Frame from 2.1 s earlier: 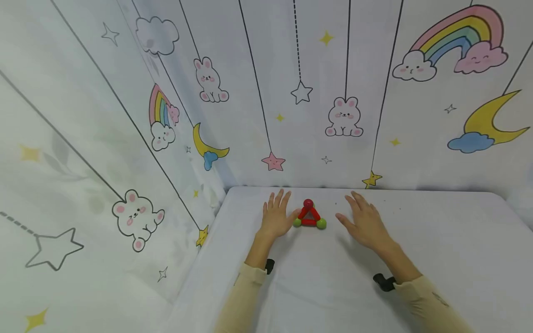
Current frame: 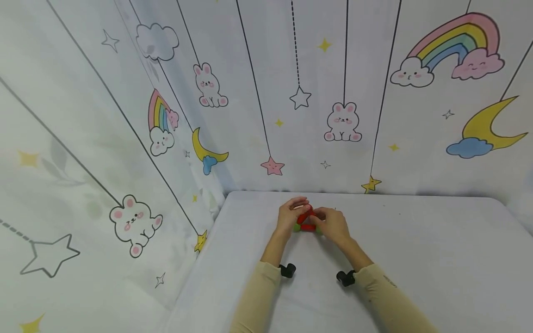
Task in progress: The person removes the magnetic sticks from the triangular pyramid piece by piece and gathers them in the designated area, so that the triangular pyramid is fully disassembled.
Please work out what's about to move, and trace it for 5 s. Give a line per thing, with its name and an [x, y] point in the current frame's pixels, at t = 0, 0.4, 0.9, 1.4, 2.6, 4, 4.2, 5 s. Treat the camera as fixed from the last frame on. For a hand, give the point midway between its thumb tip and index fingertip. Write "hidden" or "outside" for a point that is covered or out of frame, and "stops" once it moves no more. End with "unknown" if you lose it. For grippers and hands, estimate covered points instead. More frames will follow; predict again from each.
red and green magnetic stick structure: [311, 222] [312, 223] [312, 223] [313, 223] [314, 224] [321, 228] [321, 229] [328, 230]
red magnetic ball: [306, 207] [307, 207] [307, 208] [303, 206] [289, 210] [288, 221] [288, 223] [296, 226]
red magnetic stick: [301, 217] [302, 219] [303, 220] [300, 218] [294, 221] [298, 231] [299, 231] [308, 234]
green magnetic ball: [297, 228] [297, 228] [297, 228] [299, 229] [300, 232] [308, 238] [309, 239] [319, 241]
left hand: [309, 202] [312, 204] [312, 204] [305, 201] [288, 204] [287, 217] [288, 217] [298, 220]
right hand: [313, 216] [313, 215] [315, 216] [317, 215] [335, 216] [355, 229] [356, 231] [338, 223]

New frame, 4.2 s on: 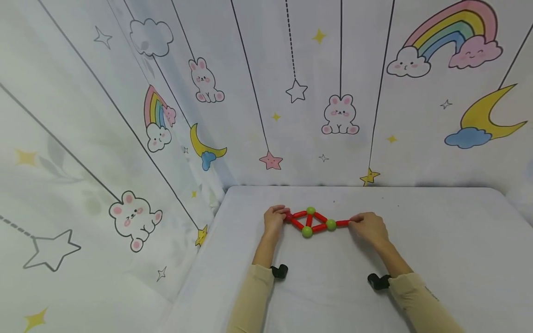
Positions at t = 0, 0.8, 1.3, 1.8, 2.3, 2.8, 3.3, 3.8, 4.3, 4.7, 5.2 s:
red and green magnetic stick structure: [320, 222] [326, 223] [335, 222] [336, 222] [336, 221] [336, 222] [335, 220] [335, 220] [337, 221] [339, 223] [342, 227]
red magnetic ball: [286, 216] [294, 220] [305, 225] [308, 225] [308, 225] [308, 224] [300, 221] [303, 222] [305, 223] [307, 223] [297, 217]
red magnetic stick: [297, 225] [306, 227] [315, 231] [317, 230] [316, 230] [317, 230] [321, 228] [322, 228] [321, 230] [320, 231] [323, 235]
left hand: [287, 211] [296, 214] [310, 221] [313, 223] [313, 222] [312, 221] [304, 217] [305, 217] [308, 219] [307, 217] [297, 212]
right hand: [354, 224] [336, 216] [321, 226] [320, 231] [320, 232] [320, 231] [322, 230] [320, 225] stops

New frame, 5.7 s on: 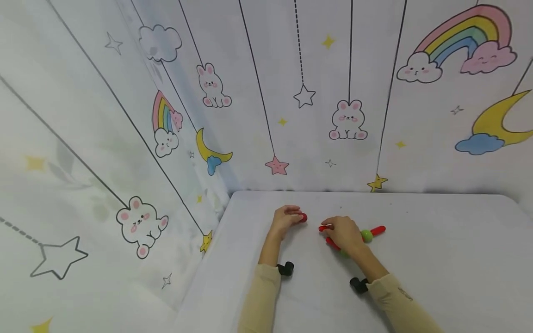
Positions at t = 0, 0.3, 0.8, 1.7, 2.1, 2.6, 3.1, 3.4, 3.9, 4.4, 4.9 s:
red magnetic ball: [302, 217] [298, 214] [295, 208] [294, 201] stops
left hand: [303, 213] [298, 210] [294, 204] [293, 198] [294, 198] [294, 198] [295, 198] [294, 199] [290, 197] [294, 199] [303, 211]
right hand: [325, 230] [327, 230] [330, 238] [335, 244] [335, 245] [336, 244] [337, 244] [337, 245] [339, 244] [345, 246] [348, 250]

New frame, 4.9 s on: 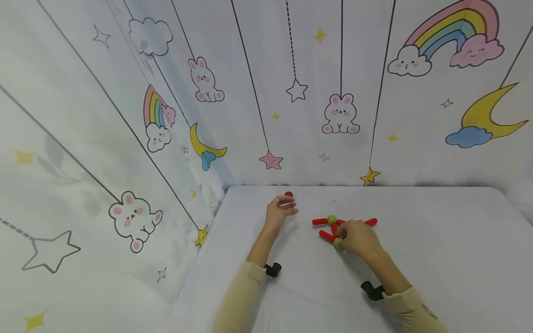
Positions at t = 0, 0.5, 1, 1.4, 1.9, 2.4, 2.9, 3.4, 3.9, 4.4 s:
red magnetic stick: [326, 236] [326, 236] [327, 235] [327, 235] [327, 237] [325, 238] [325, 238] [325, 238] [320, 233] [299, 222]
left hand: [297, 205] [313, 216] [326, 227] [325, 230] [325, 229] [323, 233] [323, 232] [321, 231] [317, 227] [295, 216]

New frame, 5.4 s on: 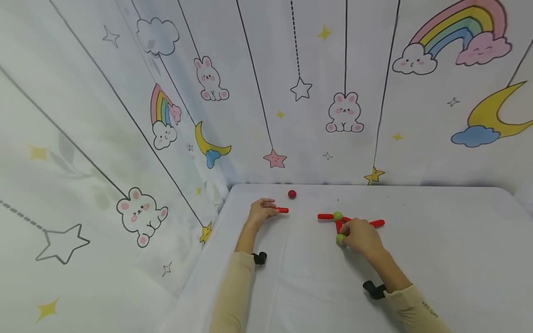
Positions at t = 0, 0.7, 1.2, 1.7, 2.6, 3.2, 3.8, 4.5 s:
green magnetic ball: [341, 240] [341, 240] [340, 239] [340, 239] [340, 241] [335, 243] [330, 239] [327, 237]
left hand: [277, 206] [271, 202] [268, 203] [268, 203] [290, 202] [312, 220] [330, 232] [331, 232]
right hand: [344, 240] [343, 239] [343, 241] [344, 241] [351, 239] [346, 242] [338, 238] [333, 238]

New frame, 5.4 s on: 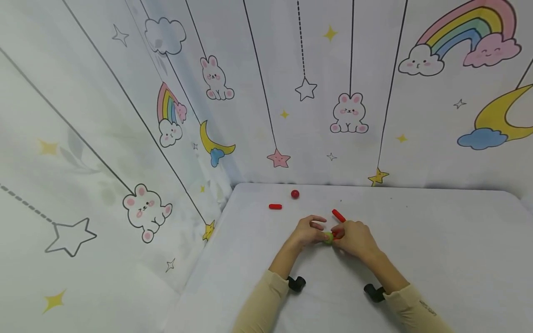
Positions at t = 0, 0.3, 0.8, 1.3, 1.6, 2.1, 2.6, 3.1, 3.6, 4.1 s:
green magnetic ball: [328, 238] [328, 237] [316, 230] [318, 223] [316, 220] [314, 214] [311, 199] [309, 193] stops
left hand: [329, 230] [329, 230] [316, 224] [317, 217] [316, 215] [313, 209] [310, 196] [310, 190] stops
right hand: [335, 238] [335, 238] [342, 241] [342, 243] [343, 242] [349, 242] [356, 245] stops

